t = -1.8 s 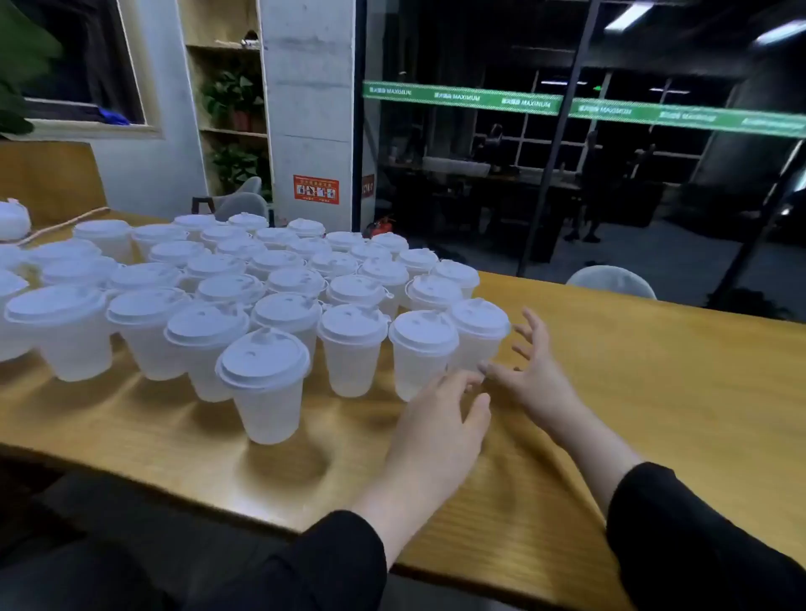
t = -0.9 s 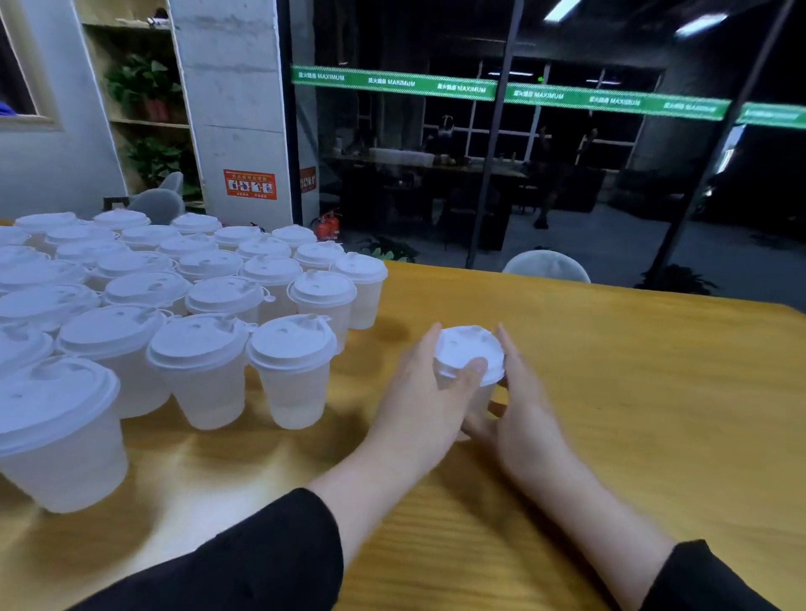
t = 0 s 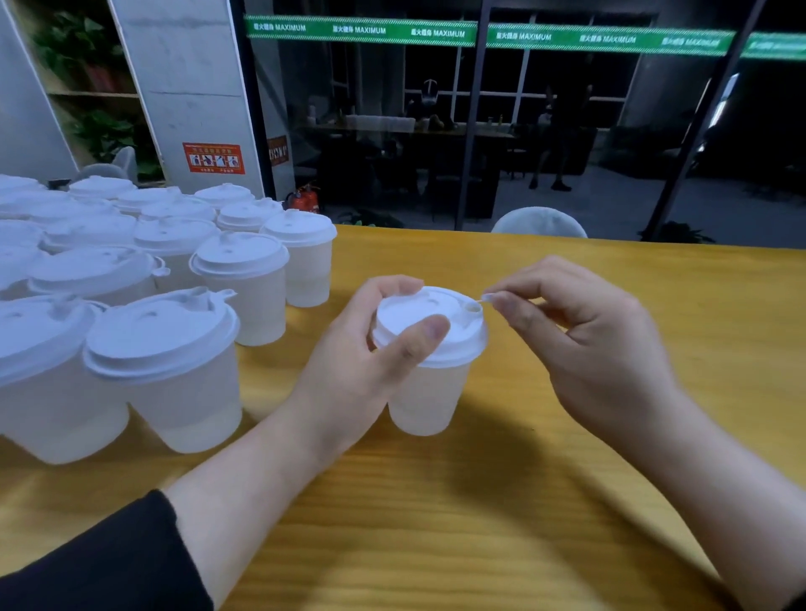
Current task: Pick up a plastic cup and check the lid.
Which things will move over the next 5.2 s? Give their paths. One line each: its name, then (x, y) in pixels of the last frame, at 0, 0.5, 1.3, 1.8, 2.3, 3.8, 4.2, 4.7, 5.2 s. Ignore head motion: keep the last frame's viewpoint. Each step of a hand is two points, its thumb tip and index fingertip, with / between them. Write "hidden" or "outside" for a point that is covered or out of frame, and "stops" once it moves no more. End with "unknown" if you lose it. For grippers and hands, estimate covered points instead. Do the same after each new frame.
translucent plastic cup with white lid: (428, 360) (433, 364) (429, 362) (361, 258) (350, 264) (508, 161) (592, 348) outside outside
left hand: (442, 324)/(430, 287) (442, 328)/(434, 289) (449, 419)/(447, 330) (330, 245)/(437, 267) (335, 239)/(396, 263) outside (511, 287)/(559, 284) (740, 361)/(786, 373) outside
right hand: (501, 295)/(484, 303) (504, 319)/(474, 310) (412, 396)/(399, 280) (324, 199)/(327, 172) (263, 208)/(316, 161) (627, 176)/(519, 268) (609, 247)/(606, 231) outside outside

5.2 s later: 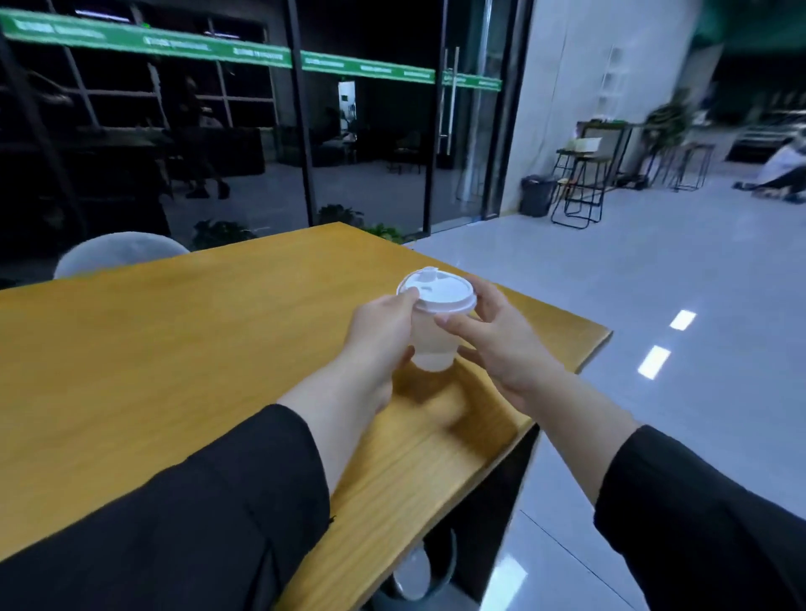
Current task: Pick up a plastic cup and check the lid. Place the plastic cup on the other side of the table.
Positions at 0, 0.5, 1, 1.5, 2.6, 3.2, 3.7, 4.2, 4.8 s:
translucent plastic cup with white lid: (436, 319) (515, 278) stops
left hand: (420, 290)/(432, 297) (504, 252)/(508, 259) (459, 241)/(458, 259) unknown
right hand: (434, 314)/(453, 277) (529, 253)/(528, 250) (572, 217)/(578, 217) outside unknown

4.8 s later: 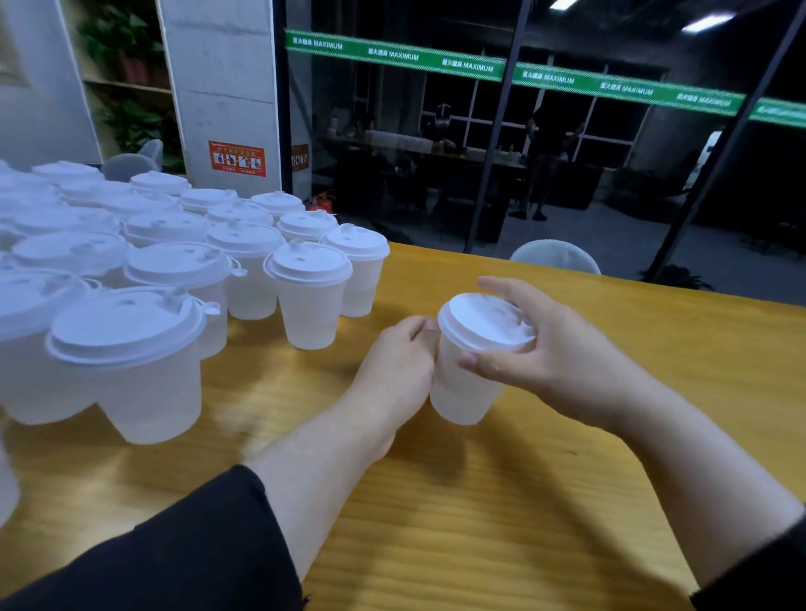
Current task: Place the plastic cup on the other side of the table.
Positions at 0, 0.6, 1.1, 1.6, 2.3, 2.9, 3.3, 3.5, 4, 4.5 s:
translucent plastic cup with white lid: (476, 358) (492, 337) (492, 347) (481, 310) (742, 349) outside outside outside outside outside
left hand: (437, 323)/(463, 334) (461, 314)/(489, 338) (469, 319)/(492, 348) (436, 270)/(444, 308) outside/(779, 128) (803, 336)/(759, 329) outside outside outside outside
right hand: (460, 361)/(470, 274) (481, 307)/(493, 249) (500, 309)/(491, 265) (529, 295)/(508, 256) (704, 384)/(556, 347) outside/(735, 332) outside outside outside outside

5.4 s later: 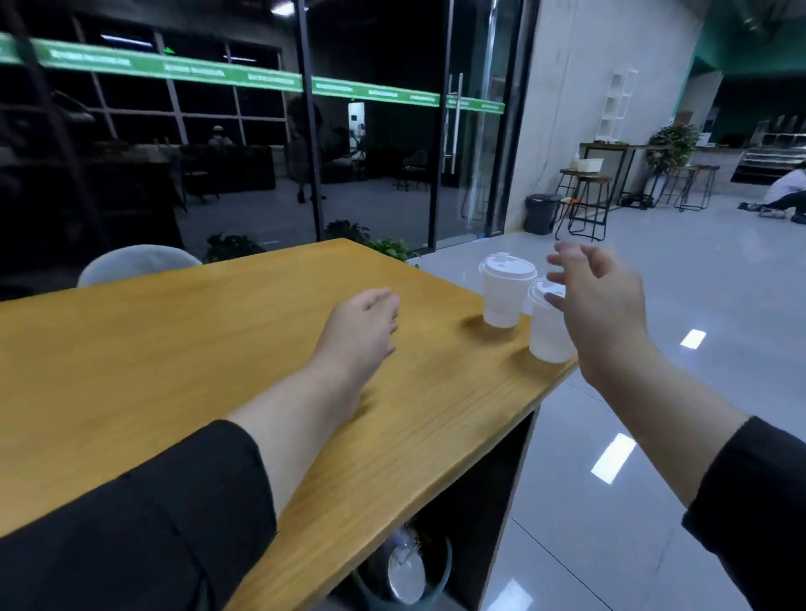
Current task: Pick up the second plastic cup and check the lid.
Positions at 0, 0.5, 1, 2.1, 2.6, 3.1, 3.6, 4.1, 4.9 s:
right hand: (571, 237)/(555, 248) outside outside outside outside outside outside outside unknown

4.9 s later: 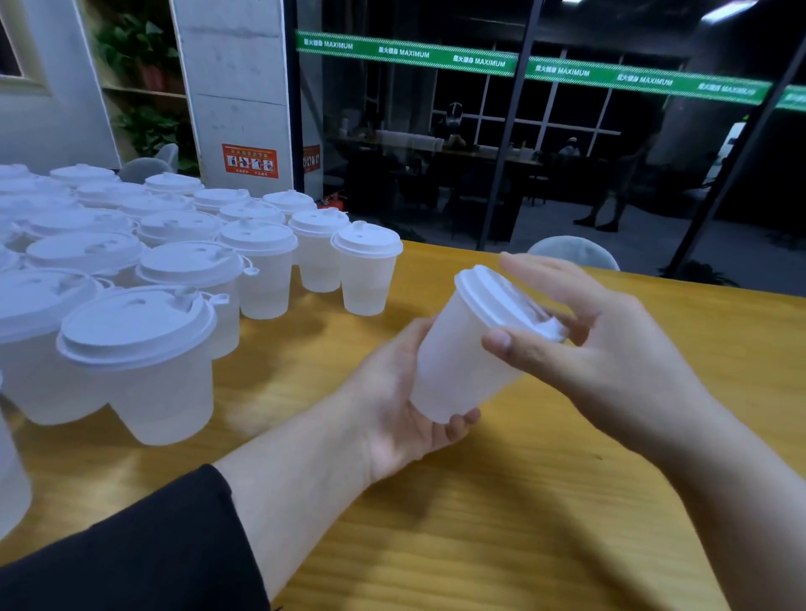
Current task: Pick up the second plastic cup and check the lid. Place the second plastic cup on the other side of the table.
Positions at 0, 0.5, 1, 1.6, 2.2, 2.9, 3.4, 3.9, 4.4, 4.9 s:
translucent plastic cup with white lid: (476, 348) (492, 337) (490, 330) (481, 290) (640, 509) outside outside outside outside outside
left hand: (456, 319)/(487, 345) (460, 308)/(486, 337) (454, 286)/(475, 326) (426, 167)/(406, 238) outside/(708, 319) outside outside outside outside outside
right hand: (494, 345)/(496, 247) (496, 312)/(502, 237) (498, 302)/(522, 227) (571, 279)/(512, 270) (669, 520)/(551, 493) outside outside outside outside outside

